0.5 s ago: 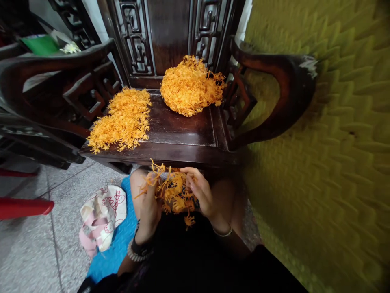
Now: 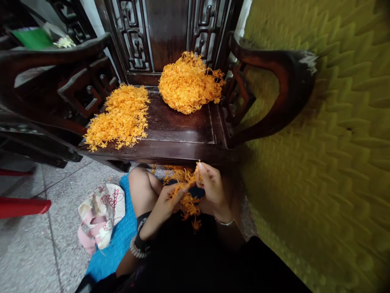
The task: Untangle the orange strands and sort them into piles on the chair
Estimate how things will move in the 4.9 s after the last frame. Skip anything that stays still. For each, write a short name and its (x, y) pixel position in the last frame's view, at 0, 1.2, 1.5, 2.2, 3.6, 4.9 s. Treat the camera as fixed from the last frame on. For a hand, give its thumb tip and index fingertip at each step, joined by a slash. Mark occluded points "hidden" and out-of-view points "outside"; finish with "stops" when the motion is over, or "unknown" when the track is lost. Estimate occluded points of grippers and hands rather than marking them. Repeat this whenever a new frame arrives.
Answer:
tangled orange strand bunch: (186, 195) (179, 178) (187, 179) (187, 173) (174, 181) (176, 185)
left hand: (190, 187)/(196, 188) (173, 170)/(175, 170) (184, 171)/(186, 175) (180, 171)/(176, 155) (172, 168)/(173, 164) (170, 178)/(167, 193)
right hand: (199, 164)/(201, 181) (200, 145)/(195, 145) (197, 159)/(198, 174) (204, 138)/(200, 137) (174, 174)/(173, 172) (194, 162)/(195, 174)

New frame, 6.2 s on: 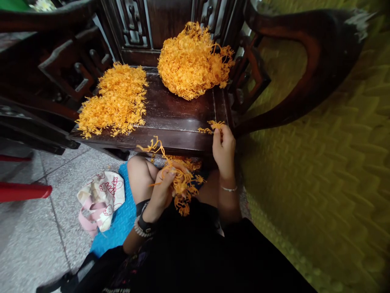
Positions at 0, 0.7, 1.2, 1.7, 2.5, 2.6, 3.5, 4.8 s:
tangled orange strand bunch: (177, 177) (174, 176) (171, 174) (174, 179) (173, 184) (172, 184) (171, 179) (170, 173)
left hand: (173, 169)/(184, 175) (170, 163)/(174, 164) (169, 168)/(172, 167) (167, 171)/(166, 175) (154, 163)/(157, 178) (155, 165)/(157, 179) (158, 167)/(161, 175) (144, 154)/(151, 154)
right hand: (216, 130)/(210, 132) (213, 130)/(208, 129) (181, 170)/(174, 169) (181, 169)/(179, 173) (192, 155)/(189, 164) (195, 154)/(191, 166) (180, 164)/(183, 169) (209, 132)/(205, 123)

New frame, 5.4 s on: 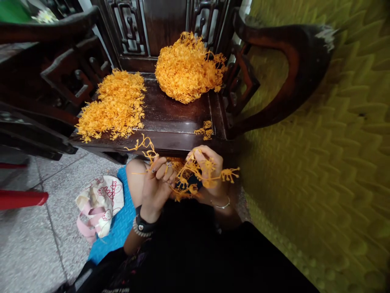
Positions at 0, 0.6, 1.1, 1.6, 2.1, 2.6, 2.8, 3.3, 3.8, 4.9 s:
tangled orange strand bunch: (180, 173) (160, 168) (160, 168) (147, 190) (154, 199) (133, 174) (137, 172) (154, 175) (159, 198) (160, 185)
left hand: (157, 157)/(155, 171) (124, 157)/(130, 171) (126, 159)/(133, 174) (109, 163)/(116, 186) (87, 173)/(104, 199) (79, 164)/(107, 187) (94, 158)/(113, 178) (119, 154)/(127, 172) (130, 164)/(128, 182) (121, 161)/(122, 179)
right hand: (194, 149)/(190, 158) (211, 180)/(205, 177) (162, 179)/(162, 178) (180, 184)/(184, 191) (230, 196)/(227, 201) (199, 127)/(200, 133) (206, 129)/(200, 126) (166, 177)/(164, 172) (248, 132)/(230, 139) (173, 162)/(176, 168)

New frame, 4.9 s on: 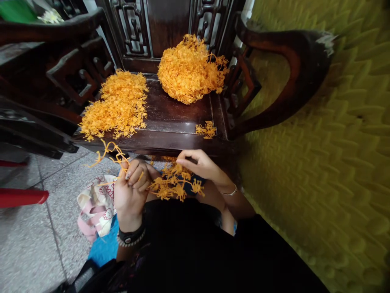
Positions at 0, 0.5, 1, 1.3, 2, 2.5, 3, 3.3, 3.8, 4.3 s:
tangled orange strand bunch: (163, 184) (164, 186) (170, 194) (172, 195) (163, 199) (163, 199) (154, 188) (153, 189) (150, 187) hidden
left hand: (125, 160)/(126, 178) (124, 164)/(124, 179) (134, 164)/(132, 179) (138, 165)/(134, 180) (131, 169)/(123, 183) (131, 167)/(121, 185) (116, 162)/(113, 180) (115, 160)/(112, 177) (111, 162)/(108, 178) unknown
right hand: (176, 161)/(179, 168) (189, 157)/(195, 170) (207, 172)/(207, 176) (216, 169)/(217, 177) (213, 175)/(217, 184) (215, 171)/(219, 181) (188, 158)/(186, 176) (172, 184)/(182, 181) (175, 183)/(187, 195) unknown

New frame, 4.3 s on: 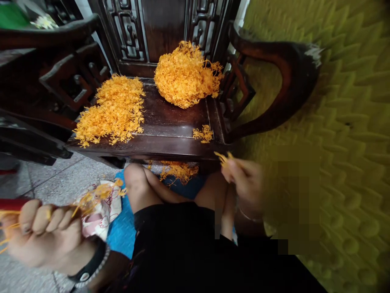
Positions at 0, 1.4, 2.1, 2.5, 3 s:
tangled orange strand bunch: hidden (174, 170) (191, 175) (204, 189) (207, 185)

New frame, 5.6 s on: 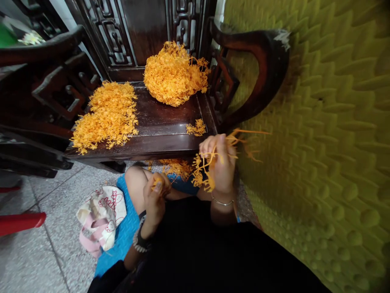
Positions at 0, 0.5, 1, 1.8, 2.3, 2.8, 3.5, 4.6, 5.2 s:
tangled orange strand bunch: (212, 163) (204, 167) (203, 165) (210, 176) (214, 182) (220, 163) (208, 159) (207, 149) (213, 156)
handful of orange sprigs: (158, 182) (176, 169) (182, 173) (186, 185) (186, 190) (160, 172) (194, 169) hidden (178, 190)
left hand: (158, 182)/(160, 195) (178, 165)/(181, 164) (191, 171)/(190, 172) (185, 189)/(183, 203) (186, 192)/(180, 210) (161, 174)/(169, 167) (204, 169)/(199, 171) unknown
right hand: (230, 131)/(217, 153) (207, 131)/(209, 152) (209, 135)/(203, 156) (231, 138)/(221, 161) (246, 143)/(231, 166) (250, 125)/(233, 150) (229, 133)/(215, 148) (205, 132)/(199, 153) (226, 130)/(216, 156)

